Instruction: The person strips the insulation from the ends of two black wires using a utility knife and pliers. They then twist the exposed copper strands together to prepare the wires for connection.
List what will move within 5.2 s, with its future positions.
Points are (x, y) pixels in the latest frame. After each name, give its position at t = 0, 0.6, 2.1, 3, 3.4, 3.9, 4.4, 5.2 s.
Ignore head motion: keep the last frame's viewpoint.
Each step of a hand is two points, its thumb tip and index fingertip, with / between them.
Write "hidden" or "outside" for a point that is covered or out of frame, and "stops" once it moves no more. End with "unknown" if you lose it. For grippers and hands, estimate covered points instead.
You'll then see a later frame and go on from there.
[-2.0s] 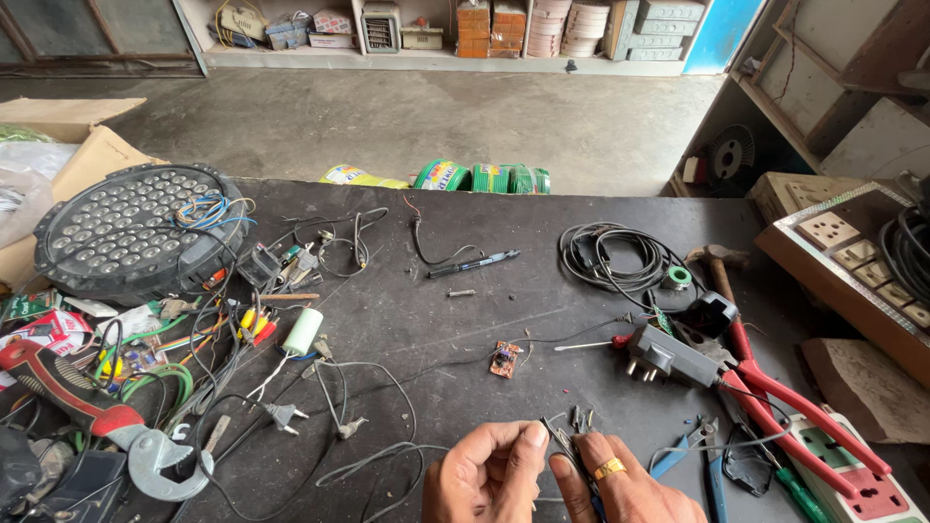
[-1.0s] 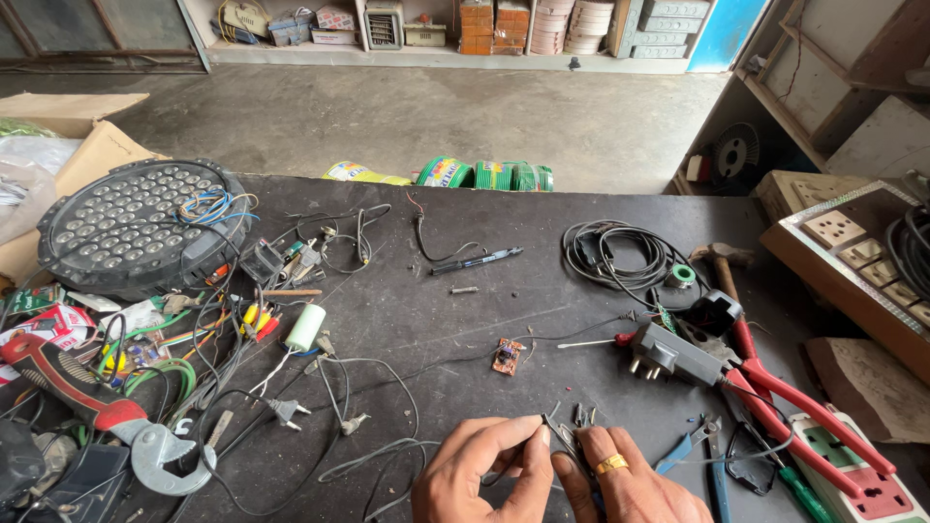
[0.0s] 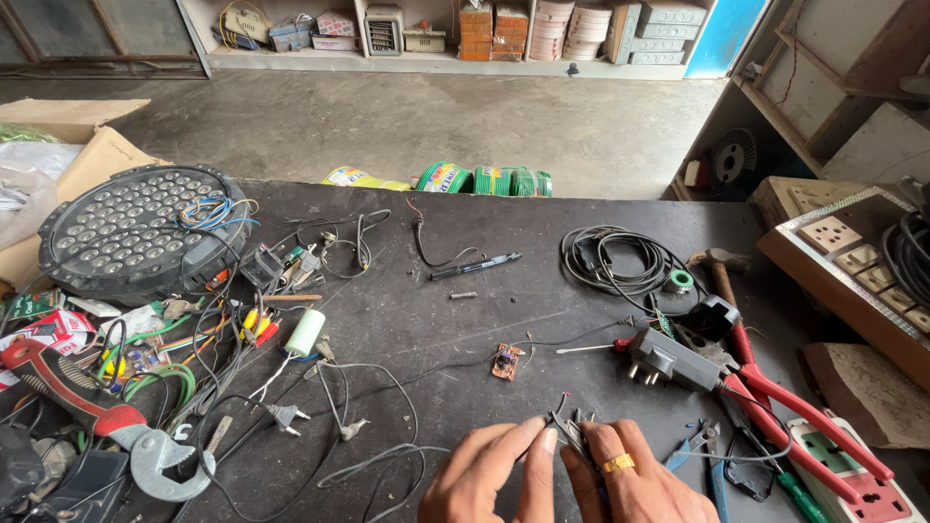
blue-handled wire stripper: (581, 458) (580, 462) (618, 519) stops
black power adapter wire: (551, 420) (545, 423) (556, 429) (582, 448) stops
left hand: (543, 437)/(534, 417) (539, 449)/(535, 424) (556, 451)/(548, 421) (582, 462)/(575, 446) (575, 461)/(563, 442) (567, 460)/(567, 429) (576, 466)/(580, 441) (576, 455)/(576, 440)
right hand: (569, 459)/(585, 425) (568, 459)/(588, 436) (607, 454)/(597, 406) (608, 459)/(592, 438) (601, 469)/(584, 444) (592, 475)/(580, 435) (602, 464)/(593, 440) (600, 460)/(604, 431)

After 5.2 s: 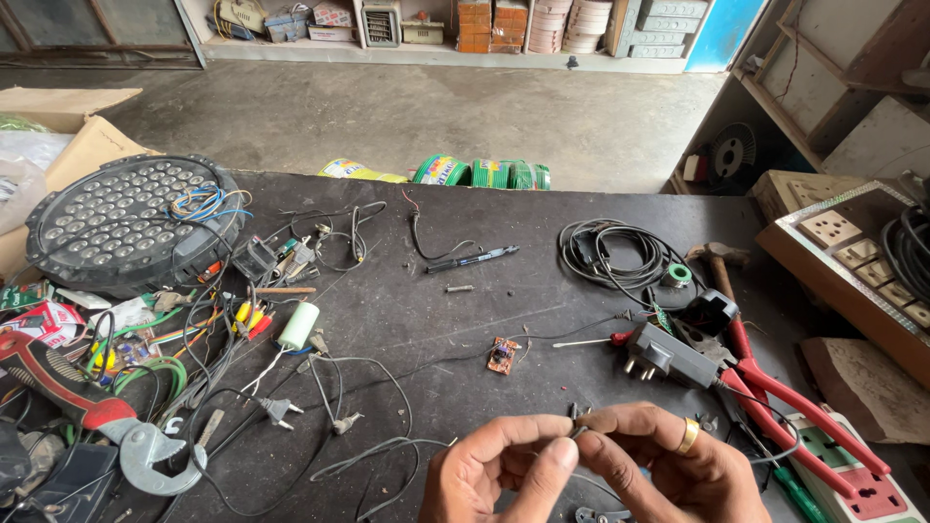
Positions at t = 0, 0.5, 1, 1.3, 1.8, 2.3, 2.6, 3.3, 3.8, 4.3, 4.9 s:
black power adapter wire: (574, 434) (578, 447) (572, 437) (574, 442) (575, 449) (578, 459) (575, 455) (570, 438) (561, 441) (581, 439) (578, 446)
left hand: (567, 448)/(568, 433) (564, 448)/(560, 446) (562, 447)/(563, 448) (561, 459)/(572, 448) (561, 467)/(560, 455) (560, 468)/(565, 469) (559, 463)/(565, 467) (560, 446)/(553, 436) (559, 450)/(554, 433) (582, 462)/(580, 434) (564, 454)/(567, 453)
right hand: (593, 453)/(597, 424) (613, 437)/(600, 444) (595, 442)/(595, 419) (578, 465)/(579, 425) (585, 466)/(588, 441) (587, 480)/(597, 462) (592, 467)/(599, 453) (603, 466)/(610, 438) (585, 469)/(582, 441) (594, 436)/(606, 429) (606, 440)/(585, 448)

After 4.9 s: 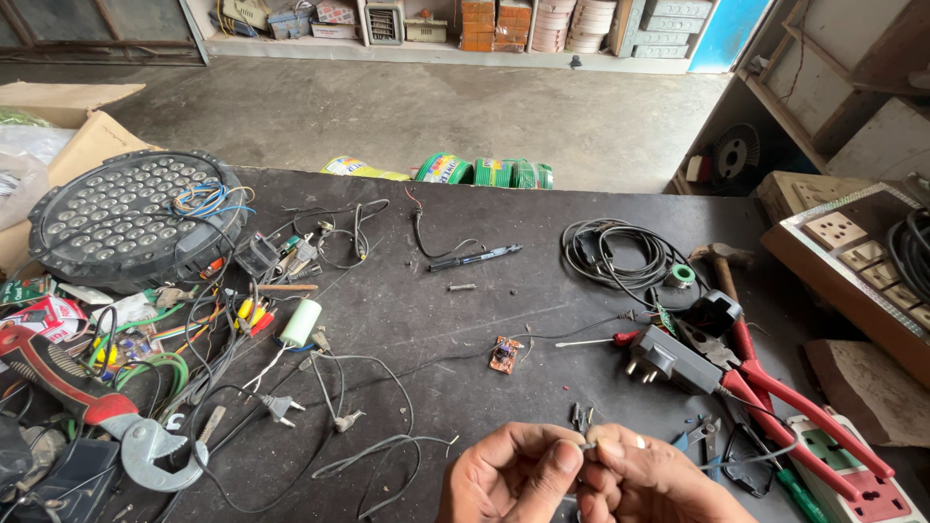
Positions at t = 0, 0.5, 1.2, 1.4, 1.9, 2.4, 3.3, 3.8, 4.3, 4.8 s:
blue-handled wire stripper: (642, 508) (633, 516) (629, 447) (575, 441) (567, 459) (565, 460) (565, 454) (570, 455) (570, 443) (583, 434)
black power adapter wire: (586, 446) (516, 396) (516, 396) (519, 402) (510, 432) (513, 438) (515, 450) (522, 440) (514, 442) (518, 435)
left hand: (572, 454)/(575, 453) (514, 406)/(517, 397) (516, 404)/(517, 395) (522, 404)/(513, 401) (533, 411)/(527, 406) (535, 421)/(531, 411) (541, 416)/(534, 418) (539, 416)/(538, 427) (538, 417)/(538, 419) (549, 421)/(536, 415)
right hand: (613, 440)/(592, 448) outside/(648, 508) (610, 473)/(607, 454) (559, 469)/(560, 441) (553, 480)/(549, 415) (546, 473)/(566, 437) (545, 459)/(560, 414) (557, 455)/(576, 443) (558, 453)/(552, 433) (576, 445)/(570, 439)

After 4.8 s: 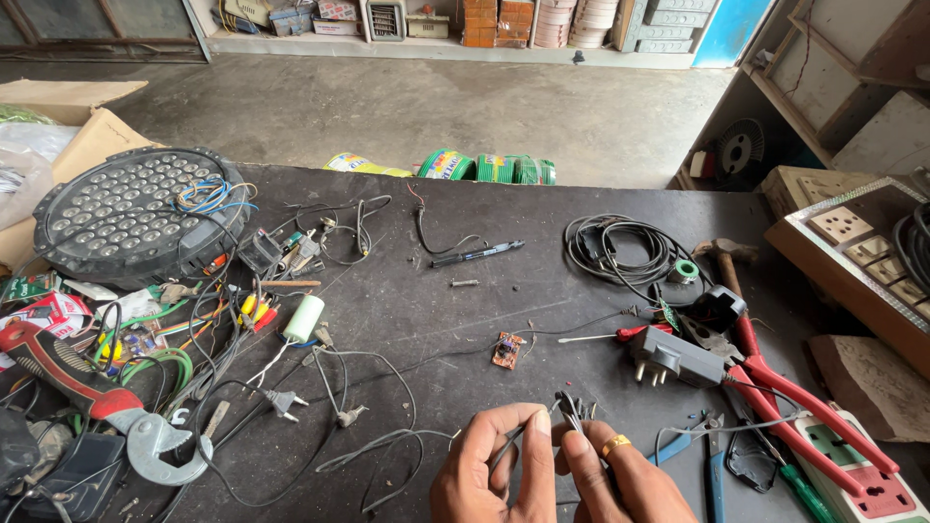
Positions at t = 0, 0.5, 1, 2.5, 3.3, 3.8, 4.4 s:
blue-handled wire stripper: (581, 431) (586, 434) (602, 426) (659, 479) (646, 505) stops
black power adapter wire: (516, 433) (523, 443) (530, 445) (518, 425) (610, 498) outside outside
left hand: (546, 419)/(534, 413) (555, 416)/(546, 409) (558, 422)/(550, 418) (518, 419)/(517, 432) (598, 489)/(589, 495) outside/(606, 511) outside
right hand: (574, 442)/(568, 436) (573, 436)/(580, 428) (571, 460)/(586, 424) (672, 515)/(658, 478) (634, 482)/(637, 502) (644, 447)/(646, 480) outside

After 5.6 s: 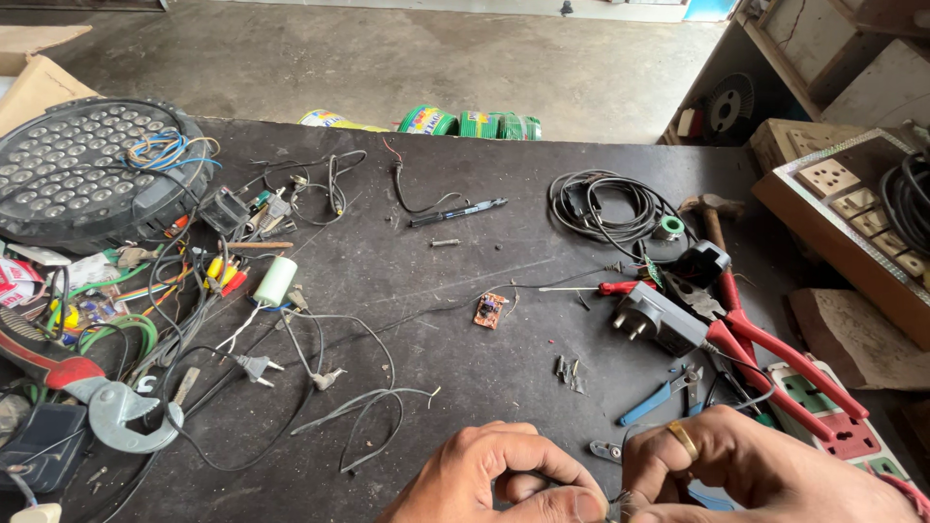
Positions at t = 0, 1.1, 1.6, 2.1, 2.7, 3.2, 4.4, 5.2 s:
black power adapter wire: (612, 508) hidden (570, 418) (570, 389) (547, 401) (541, 411) (546, 415) (544, 401)
left hand: (590, 508)/(583, 500) (591, 504)/(587, 497) (563, 414)/(564, 418) (570, 410)/(559, 406) (541, 384)/(551, 389) (524, 378)/(534, 379) (542, 386)/(550, 387) (502, 359)/(500, 355)
right hand: (657, 503)/(651, 486) (664, 493)/(616, 472) (597, 431)/(595, 419) (598, 381)/(585, 386) (573, 411)/(574, 410) (565, 428)/(543, 370) (558, 408)/(564, 393) (552, 387)/(547, 386)

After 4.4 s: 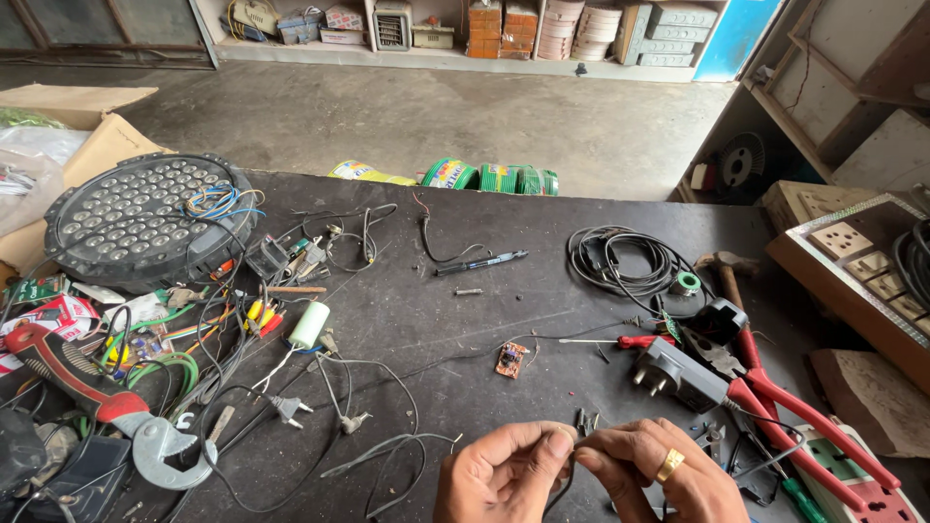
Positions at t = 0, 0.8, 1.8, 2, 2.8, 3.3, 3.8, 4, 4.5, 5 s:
black power adapter wire: (570, 465) (564, 450) (592, 460) (591, 453) (561, 451) (567, 456) (574, 464) (573, 473) (572, 473) (580, 482)
gray-black wire with small angled plug: (405, 437) (405, 437) (405, 437) (433, 425) (464, 419) (486, 370) (502, 373) (506, 373) (508, 376) (514, 379)
left hand: (565, 436)/(573, 437) (527, 407)/(524, 403) (428, 413)/(405, 372) (443, 417)/(439, 398) (489, 425)/(480, 402) (536, 411)/(558, 394) (572, 431)/(582, 413) (577, 433)/(587, 421) (579, 430)/(584, 428) (588, 434)/(587, 435)
right hand: (581, 458)/(587, 443) (573, 436)/(567, 434) (577, 451)/(580, 442) (590, 466)/(590, 455) (558, 464)/(558, 455) (565, 466)/(567, 454) (572, 448)/(574, 451) (571, 448)/(568, 452) (567, 448)/(567, 457) (564, 445)/(572, 465)

